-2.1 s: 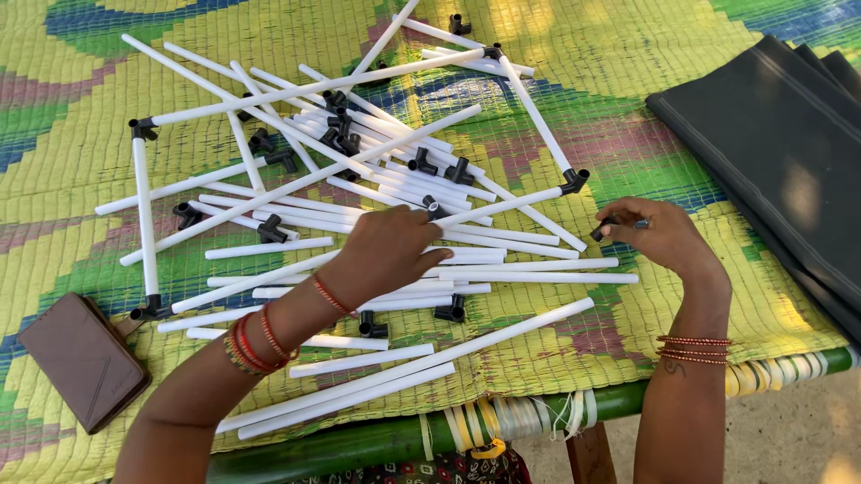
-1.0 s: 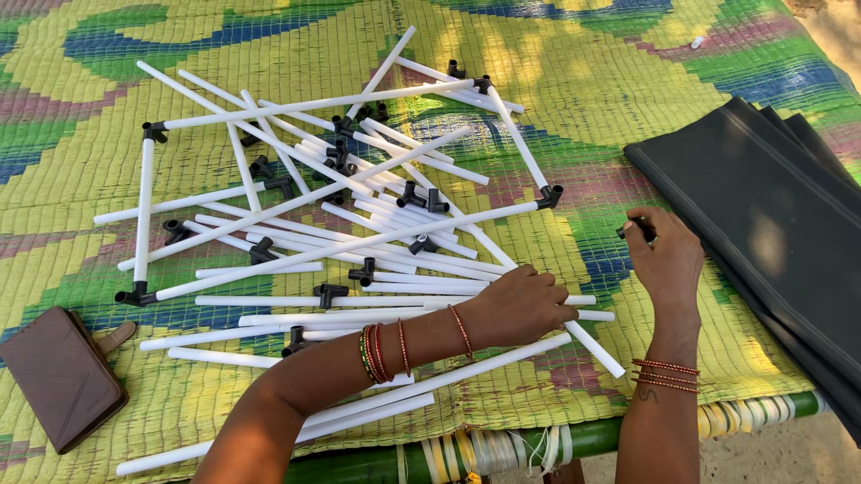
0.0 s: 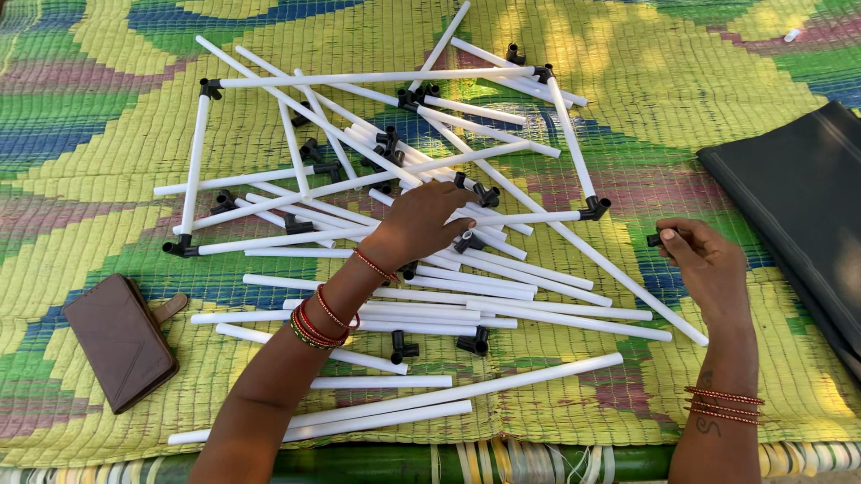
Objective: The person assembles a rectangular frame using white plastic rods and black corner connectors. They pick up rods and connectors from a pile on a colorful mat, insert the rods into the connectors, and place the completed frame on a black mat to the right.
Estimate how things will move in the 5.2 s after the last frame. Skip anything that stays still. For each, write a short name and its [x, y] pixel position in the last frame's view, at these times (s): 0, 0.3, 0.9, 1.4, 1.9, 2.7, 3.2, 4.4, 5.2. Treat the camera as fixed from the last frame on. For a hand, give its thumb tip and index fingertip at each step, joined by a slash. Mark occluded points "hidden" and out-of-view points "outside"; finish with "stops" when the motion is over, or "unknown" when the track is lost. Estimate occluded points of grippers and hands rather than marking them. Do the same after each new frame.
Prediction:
black corner connector: [662, 238] [653, 237] [656, 239] [649, 241] [646, 243] [647, 249] [651, 246] [644, 250] [643, 252]
short white plastic rod: hidden hidden hidden hidden [452, 194] [511, 140] [541, 257] [542, 250] [542, 250]
left hand: [472, 227]/[476, 201] [500, 272]/[508, 256] [509, 265]/[515, 253] [464, 214]/[468, 214] [462, 207]/[460, 208] [515, 143]/[509, 146] [513, 257]/[523, 244] [457, 111]/[463, 110] [476, 108]/[492, 112]
right hand: [664, 234]/[659, 225] [652, 235]/[651, 225] [653, 234]/[654, 223] [645, 239]/[646, 228] [643, 240]/[644, 229] [637, 244]/[639, 239] [640, 243]/[644, 236] [633, 247]/[638, 238] [631, 250]/[638, 240]

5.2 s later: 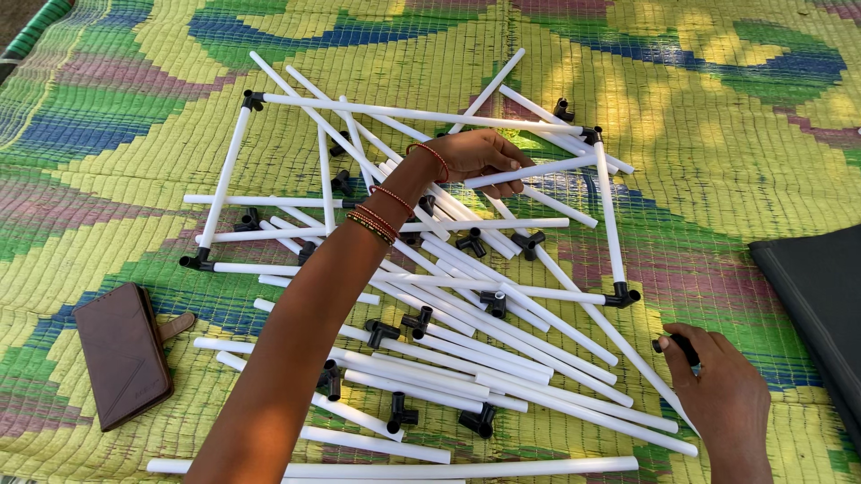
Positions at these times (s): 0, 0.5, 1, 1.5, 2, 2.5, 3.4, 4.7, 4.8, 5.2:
black corner connector: [675, 347] [672, 347] [677, 346] [664, 345] [661, 349] [661, 347] [599, 336] [571, 332] [571, 335] [569, 342]
medium white plastic rod: [397, 370] [397, 370] [397, 370] [397, 370] [397, 370] [389, 360] [444, 339] [423, 344] stops
short white plastic rod: [529, 171] [501, 196] [500, 178] stops
left hand: [514, 164]/[530, 169] [500, 176]/[500, 182] [517, 103]/[511, 96] [508, 276]/[518, 261] [444, 348]/[441, 345] [412, 365]/[416, 360] [486, 343]/[504, 318] [468, 347]/[487, 325] [467, 349]/[486, 328] [470, 355]/[490, 335]
right hand: [663, 343]/[671, 332] [660, 344]/[669, 333] [668, 342]/[677, 331] [650, 340]/[659, 329] [644, 344]/[652, 332] [650, 344]/[655, 335] [614, 339]/[613, 318] [567, 352]/[572, 318] [568, 353]/[579, 312] [577, 353]/[580, 322]

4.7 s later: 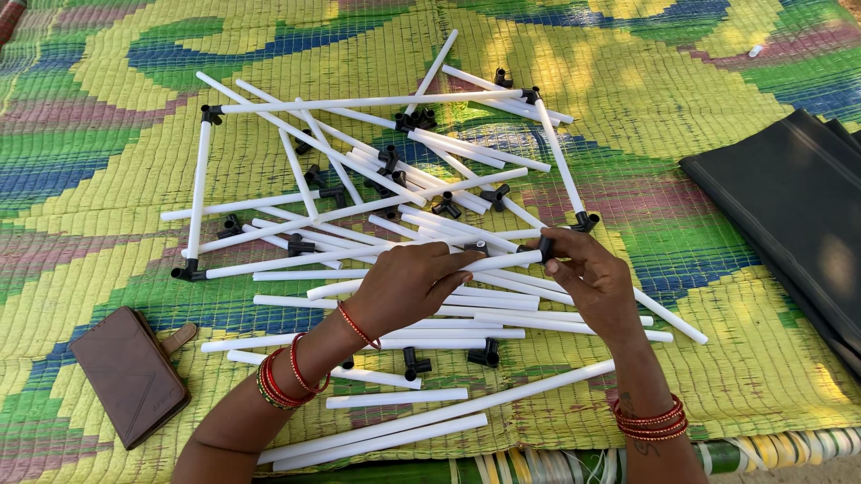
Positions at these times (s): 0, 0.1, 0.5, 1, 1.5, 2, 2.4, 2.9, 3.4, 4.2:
black corner connector: [549, 249] [549, 251] [549, 259] [550, 256] [592, 240] [625, 231] [610, 227] [604, 228] [596, 229] [603, 231]
medium white plastic rod: [428, 274] [426, 274] [424, 276] [429, 275] [433, 265] [574, 125] [622, 119] [632, 129] [643, 140] [656, 141]
left hand: [465, 277]/[478, 255] [465, 279]/[478, 258] [469, 284]/[482, 263] [471, 281]/[485, 261] [474, 269]/[486, 247] [575, 181]/[570, 184] [597, 177]/[590, 183] [602, 184]/[597, 186] [603, 197]/[599, 194] [695, 100]/[661, 133]
right hand: [549, 266]/[546, 236] [550, 267]/[552, 230] [558, 265]/[554, 240] [569, 254]/[562, 234] [606, 238]/[602, 218] [604, 234]/[606, 212] [592, 228]/[597, 214] [585, 230]/[589, 218] [573, 230]/[576, 228] [573, 234]/[586, 214]

